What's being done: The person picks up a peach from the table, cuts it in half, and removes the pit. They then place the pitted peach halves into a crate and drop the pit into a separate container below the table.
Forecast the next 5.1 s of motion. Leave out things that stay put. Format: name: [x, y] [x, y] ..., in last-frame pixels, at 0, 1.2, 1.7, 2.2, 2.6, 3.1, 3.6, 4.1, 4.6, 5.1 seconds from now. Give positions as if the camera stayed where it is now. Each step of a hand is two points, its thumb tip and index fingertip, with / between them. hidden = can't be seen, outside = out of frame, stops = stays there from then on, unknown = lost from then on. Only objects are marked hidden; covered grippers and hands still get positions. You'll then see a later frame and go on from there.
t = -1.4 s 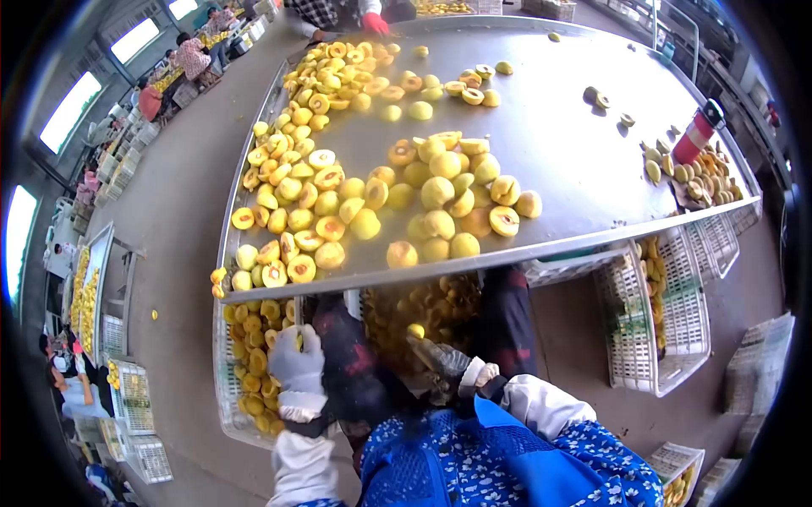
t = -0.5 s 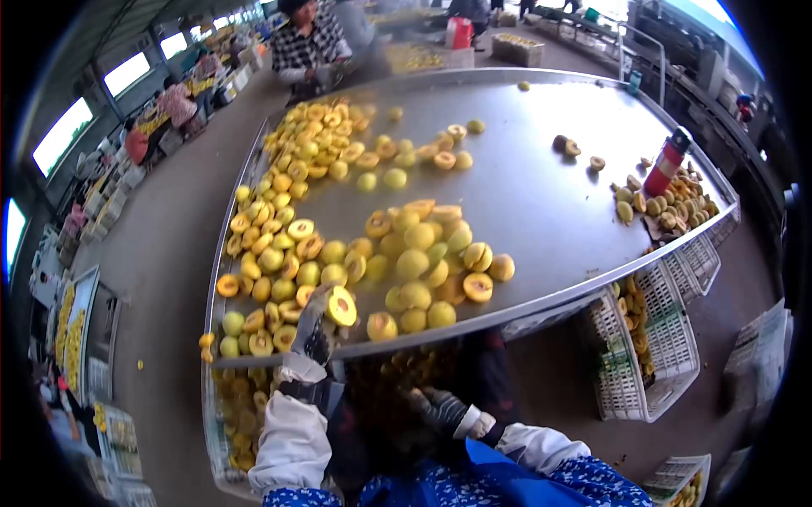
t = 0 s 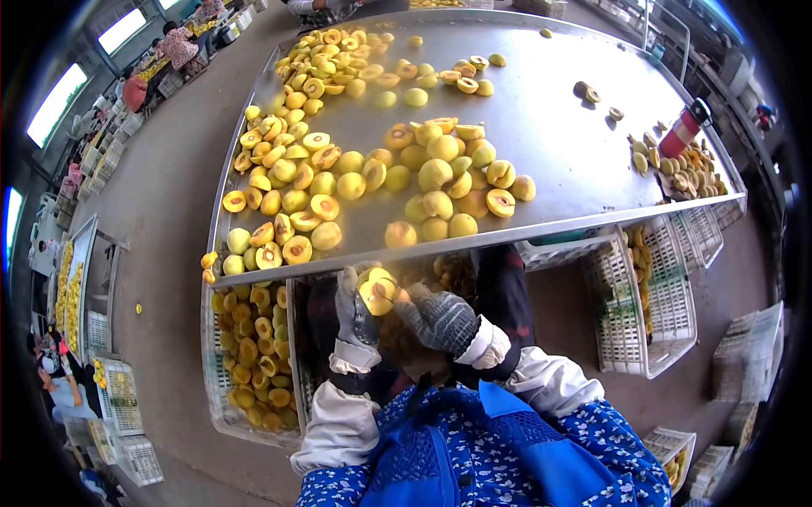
small pitting knife: [397, 297] [432, 331] [423, 341] [423, 327] [424, 317] [428, 294] [398, 303] [406, 316] [434, 331] [427, 314]
yellow peach half: [377, 293] [423, 319] [422, 326] [253, 315] hidden hidden hidden hidden hidden hidden
yellow peach half: [325, 207] [325, 207] [325, 207] [325, 207] [334, 225] [351, 260] [379, 290] [396, 297] [346, 315] hidden
left hand: [342, 269]/[373, 268] [420, 290]/[428, 309] [407, 307]/[423, 317] [264, 299]/[246, 295] [337, 199]/[326, 189] [324, 245]/[362, 238] [333, 280]/[374, 272] [381, 283]/[392, 286] [319, 296]/[340, 301] [284, 234]/[274, 207]
right hand: [399, 307]/[412, 302] [432, 333]/[417, 346] [427, 339]/[435, 369] [418, 340]/[415, 333] [428, 321]/[420, 318] [432, 302]/[424, 302] [396, 314]/[408, 308] [413, 327]/[406, 328] [443, 309]/[426, 327] [429, 328]/[419, 315]

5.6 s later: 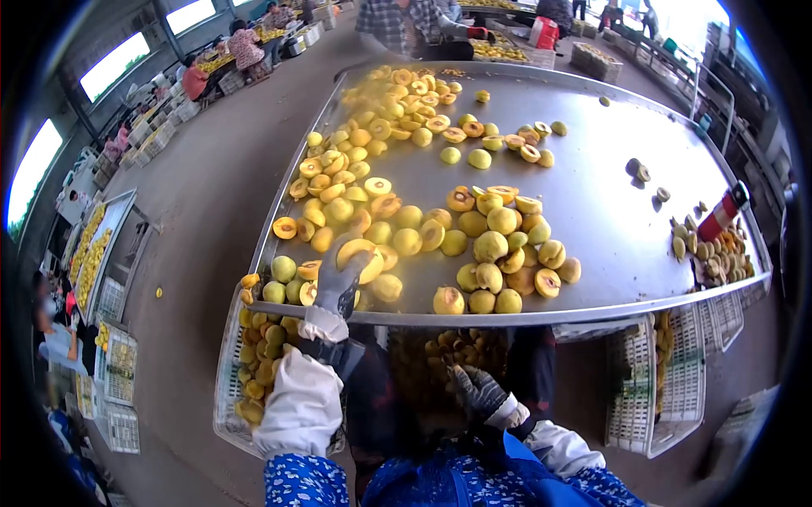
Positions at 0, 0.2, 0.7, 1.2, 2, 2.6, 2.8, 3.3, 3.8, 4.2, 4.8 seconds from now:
small pitting knife: [454, 373] [456, 347] [452, 332] [458, 367] [448, 375] [460, 396] [464, 403] [469, 380] [452, 379] [457, 362] [436, 369]
yellow peach half: [359, 260] [391, 304] [437, 343] [433, 350] [441, 360] [466, 383] [458, 378] [300, 358] hidden hidden hidden
yellow peach half: [386, 288] [386, 288] [386, 288] [386, 288] [386, 288] [386, 288] [386, 288] [386, 288] [388, 284] [394, 323] [420, 357]
left hand: [366, 254]/[358, 238] [362, 292]/[390, 287] [438, 337]/[448, 332] [410, 334]/[428, 327] [418, 352]/[434, 347] [464, 367]/[470, 372] [435, 352]/[462, 362] [312, 347]/[297, 342] [401, 299]/[390, 269] [371, 308]/[405, 309] [401, 345]/[423, 344]
right hand: [454, 373]/[443, 368] [456, 364]/[446, 357] [437, 353]/[445, 333] [450, 383]/[453, 371] [448, 401]/[446, 375] [467, 397]/[455, 411] [467, 391]/[451, 415] [458, 393]/[454, 371] [446, 381]/[440, 371] [459, 377]/[457, 370] [437, 385]/[432, 365]

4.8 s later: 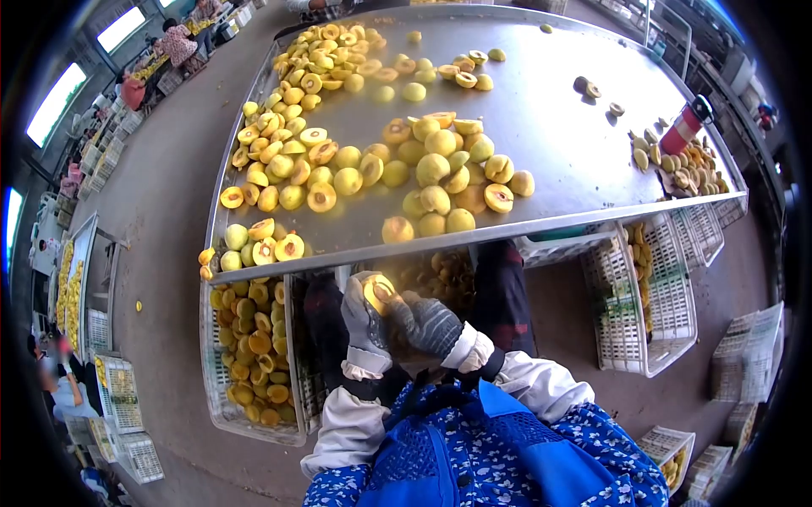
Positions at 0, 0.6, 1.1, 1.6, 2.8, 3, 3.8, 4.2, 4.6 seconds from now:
small pitting knife: [391, 299] hidden hidden [425, 327] [415, 303] [415, 277] [392, 301] [395, 310] [409, 323]
yellow peach half: [378, 293] [403, 304] [404, 295] [430, 310] hidden hidden hidden hidden hidden
yellow peach half: [321, 196] [321, 196] [321, 196] [321, 196] [335, 208] [338, 228] [378, 289] [383, 298] [409, 309]
left hand: [349, 279]/[374, 276] [395, 275]/[404, 288] [383, 278]/[396, 289] [418, 286]/[430, 303] [340, 208]/[327, 191] [325, 214]/[335, 207] [348, 283]/[365, 273] [346, 284]/[372, 280] [382, 284]/[404, 295]
right hand: [395, 316]/[386, 296] [418, 315]/[406, 330] [413, 346]/[408, 338] [428, 348]/[419, 353] [416, 304]/[405, 303] [414, 283]/[404, 287] [395, 304]/[387, 308] [401, 332]/[392, 310] [419, 331]/[411, 344]

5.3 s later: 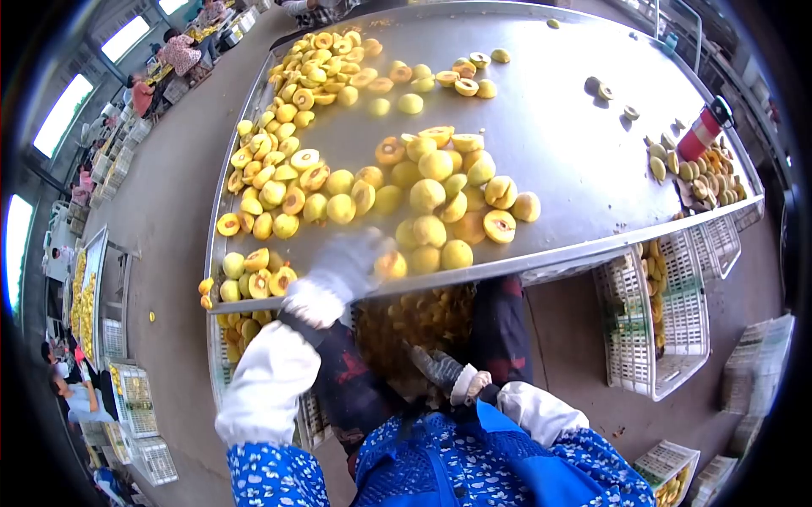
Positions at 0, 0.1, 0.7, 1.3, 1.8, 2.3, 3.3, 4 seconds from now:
small pitting knife: [415, 351] [417, 345] [430, 345] [372, 332] [381, 354] [396, 350] [418, 344] [385, 339]
yellow peach half: [391, 265] [396, 265] [367, 245] [356, 321] [374, 338] [392, 357] hidden hidden
yellow peach half: [340, 209] [340, 209] [340, 209] [340, 209] [340, 209] [340, 209] [341, 203] [358, 325]
left hand: [379, 271]/[380, 246] [390, 269]/[401, 252] [363, 260]/[372, 229] [309, 312]/[353, 302] [337, 317]/[378, 324] [377, 344]/[389, 346] [351, 212]/[342, 197] [327, 317]/[348, 307]
right hand: [419, 371]/[410, 351] [426, 373]/[414, 342] [425, 344]/[416, 342] [371, 348]/[379, 336] [386, 364]/[385, 359] [395, 373]/[401, 392] [411, 351]/[405, 356] [397, 361]/[389, 338]

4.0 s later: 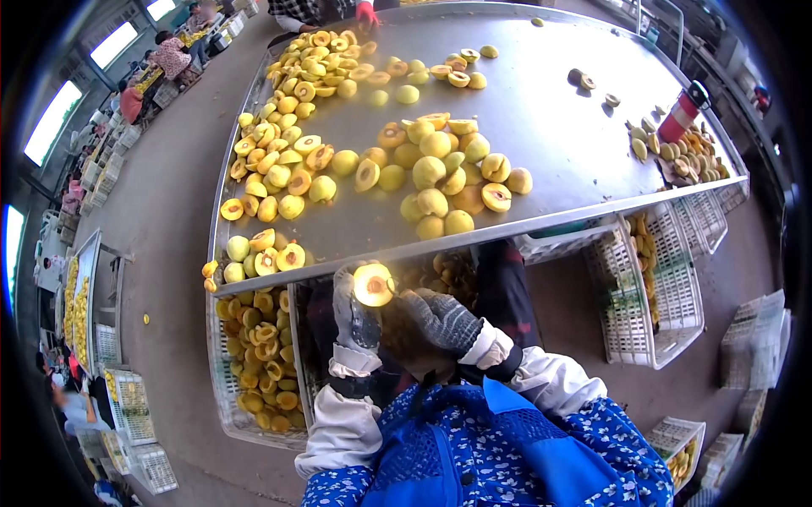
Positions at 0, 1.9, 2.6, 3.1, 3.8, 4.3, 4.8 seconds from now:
small pitting knife: [400, 297] [434, 325] [422, 317] [403, 298] [396, 307] hidden hidden
yellow peach half: [373, 284] [285, 322] hidden hidden hidden hidden hidden
yellow peach half: [367, 175] [367, 175] [366, 186] [356, 278] [381, 297] [386, 298] [391, 299]
left hand: [344, 275]/[363, 267] [296, 306]/[292, 302] [368, 179]/[358, 180] [320, 264]/[356, 257] [348, 291]/[373, 283] [383, 288]/[391, 284] [379, 295]/[387, 292]
right hand: [413, 317]/[403, 297] [430, 322]/[409, 342] [420, 318]/[412, 328] [407, 312]/[407, 306] [394, 322]/[402, 315] [415, 335]/[410, 310] [415, 340]/[404, 315]

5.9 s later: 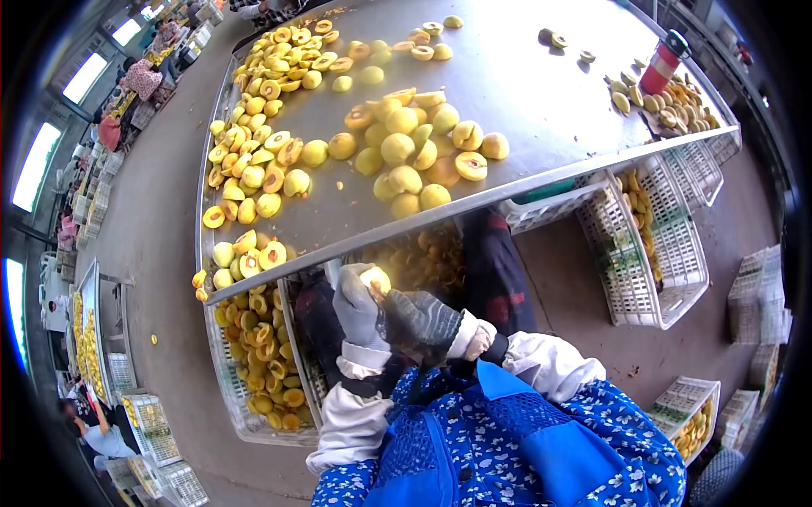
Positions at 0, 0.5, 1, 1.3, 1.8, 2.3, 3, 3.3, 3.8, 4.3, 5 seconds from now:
small pitting knife: [379, 295] [382, 304] [395, 308] [400, 302] [396, 286] [401, 305] [407, 311] [407, 310] [407, 292] [408, 285] [398, 305]
yellow peach half: [374, 281] [377, 288] [380, 284] [388, 274] [395, 267] [398, 286] [399, 296] [394, 305] [391, 299] [376, 292] [384, 294]
left hand: [350, 273]/[369, 269] [357, 285]/[370, 273] [346, 274]/[376, 268] [361, 281]/[379, 261] [374, 271]/[382, 256] [368, 264]/[391, 274] [366, 277]/[389, 280] [364, 282]/[384, 286] [356, 290]/[388, 275] [346, 292]/[377, 279] [358, 289]/[375, 282]
right hand: [392, 300]/[383, 321] [393, 314]/[391, 326] [399, 291]/[408, 337] [406, 286]/[409, 325] [404, 286]/[400, 310] [398, 308]/[392, 320] [405, 322]/[415, 310] [409, 326]/[415, 309] [401, 302]/[412, 290] [410, 296]/[419, 290] [400, 316]/[400, 307]

